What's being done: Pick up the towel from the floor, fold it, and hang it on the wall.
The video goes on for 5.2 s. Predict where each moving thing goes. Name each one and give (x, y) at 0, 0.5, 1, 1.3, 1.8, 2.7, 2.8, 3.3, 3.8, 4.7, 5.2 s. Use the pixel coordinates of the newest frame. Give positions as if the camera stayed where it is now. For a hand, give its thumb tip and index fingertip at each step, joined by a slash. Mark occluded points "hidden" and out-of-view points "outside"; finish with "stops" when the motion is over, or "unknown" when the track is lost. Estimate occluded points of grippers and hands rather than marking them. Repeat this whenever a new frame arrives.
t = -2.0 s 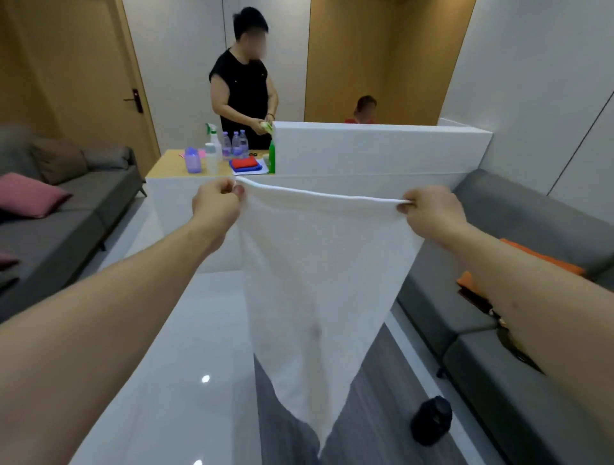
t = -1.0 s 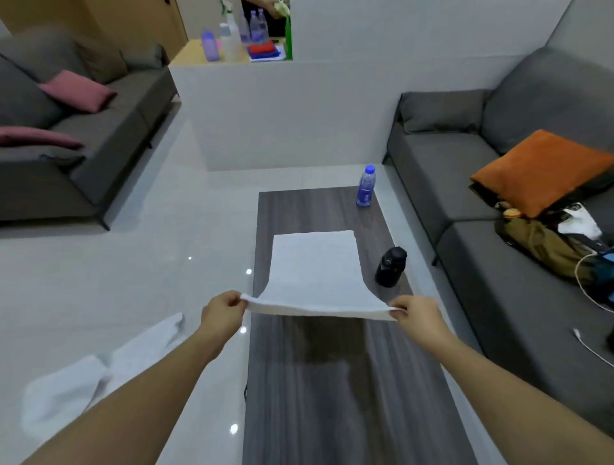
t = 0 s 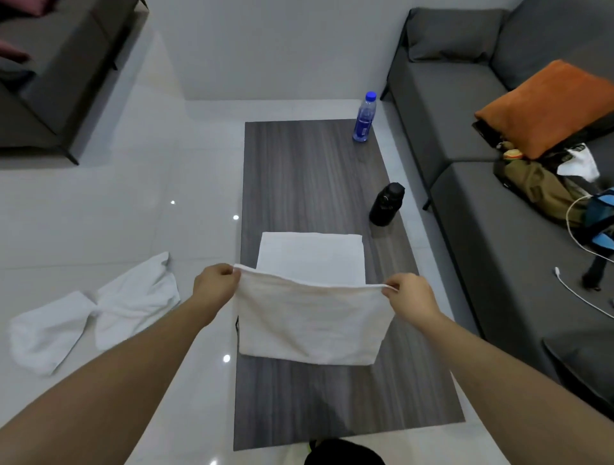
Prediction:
white towel: (312, 302) (311, 272) (309, 275) (305, 272) (140, 330) hidden hidden hidden hidden hidden hidden
left hand: (233, 271)/(239, 282) (260, 269)/(254, 271) (261, 319)/(257, 327) (244, 292)/(242, 295) outside unknown
right hand: (386, 289)/(384, 294) (370, 272)/(372, 272) (354, 324)/(357, 330) (357, 300)/(360, 299) (240, 232)/(254, 217) unknown

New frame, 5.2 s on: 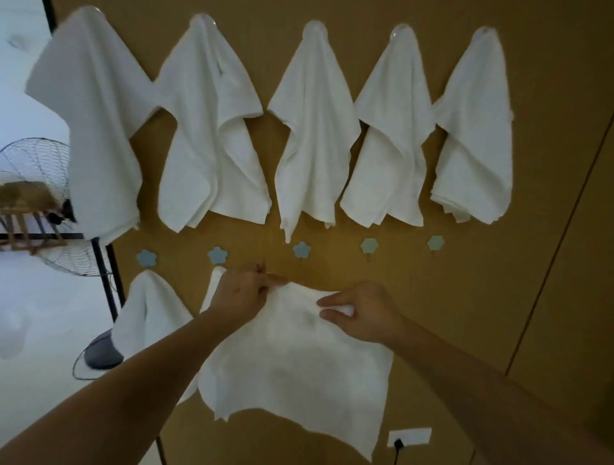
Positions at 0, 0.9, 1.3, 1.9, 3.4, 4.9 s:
white towel: (302, 360) (299, 322) (299, 330) (282, 320) hidden hidden
left hand: (262, 287)/(282, 280) (292, 282)/(293, 277) (290, 299)/(294, 308) (320, 310)/(328, 298) unknown
right hand: (323, 306)/(320, 300) (306, 290)/(303, 283) (306, 301)/(302, 297) (340, 345)/(354, 324) unknown

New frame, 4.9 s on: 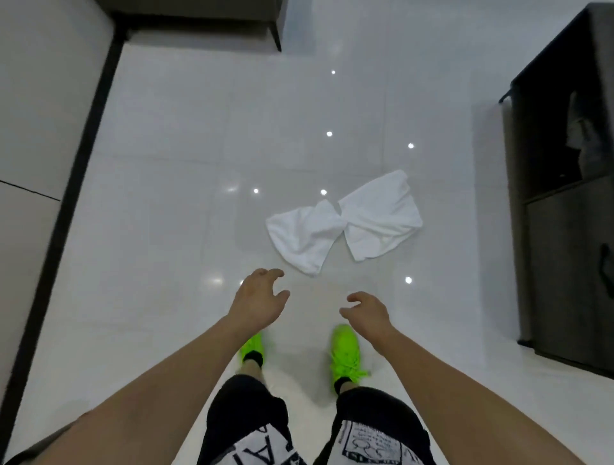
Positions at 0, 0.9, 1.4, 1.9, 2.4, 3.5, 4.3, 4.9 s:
white towel: (305, 235) (304, 230) (358, 248) outside outside outside outside outside
left hand: (286, 290)/(280, 272) (281, 267)/(281, 261) (371, 224)/(389, 203) outside unknown
right hand: (341, 311)/(346, 300) (309, 265)/(309, 272) (384, 218)/(380, 223) outside unknown

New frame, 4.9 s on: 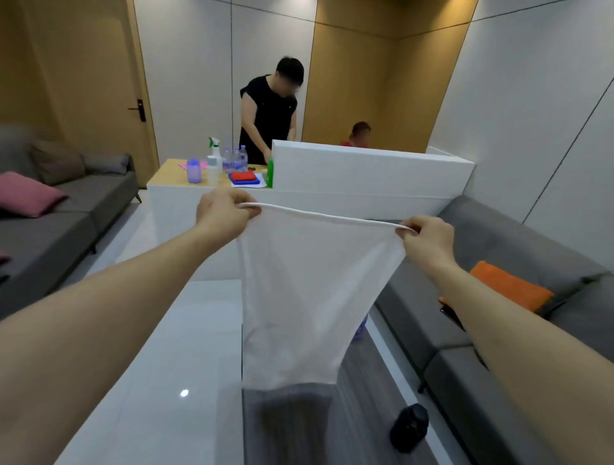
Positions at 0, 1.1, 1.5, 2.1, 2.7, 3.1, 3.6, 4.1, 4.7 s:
white towel: (307, 288) outside outside outside outside outside hidden hidden hidden
left hand: (258, 207)/(258, 210) outside outside outside outside outside unknown
right hand: (399, 228)/(398, 231) outside outside outside outside outside outside unknown

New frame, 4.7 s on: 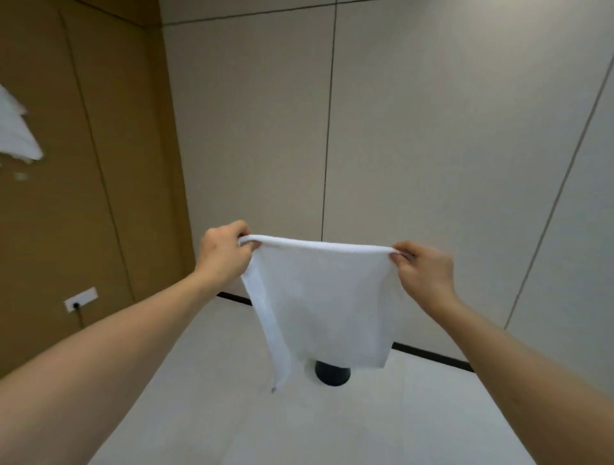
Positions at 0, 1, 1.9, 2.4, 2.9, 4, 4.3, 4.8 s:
white towel: (324, 305) (96, 217) (48, 202) (1, 200) outside outside outside outside
left hand: (255, 238)/(248, 245) (30, 211)/(40, 209) (13, 187)/outside outside outside outside outside (50, 219)/(52, 223)
right hand: (396, 254)/(393, 250) (146, 196)/(138, 197) (54, 185)/(66, 187) (8, 182)/(3, 182) outside outside outside (66, 224)/(76, 221)

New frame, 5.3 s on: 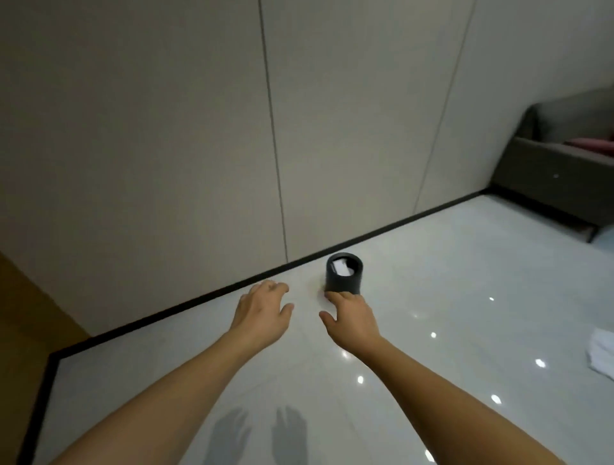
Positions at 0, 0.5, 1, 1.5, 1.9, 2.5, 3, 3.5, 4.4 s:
white towel: (602, 352) (602, 352) (602, 352) (602, 352) (602, 352) (602, 352) (602, 352) outside outside
left hand: (292, 299)/(287, 282) (489, 283)/(488, 271) (562, 248)/(566, 244) outside outside outside (577, 319)/(571, 319) (595, 327)/(589, 328) outside
right hand: (321, 309)/(327, 290) (514, 311)/(524, 304) (583, 281)/(599, 285) outside outside outside (601, 359)/(601, 356) (612, 357)/(610, 357) outside

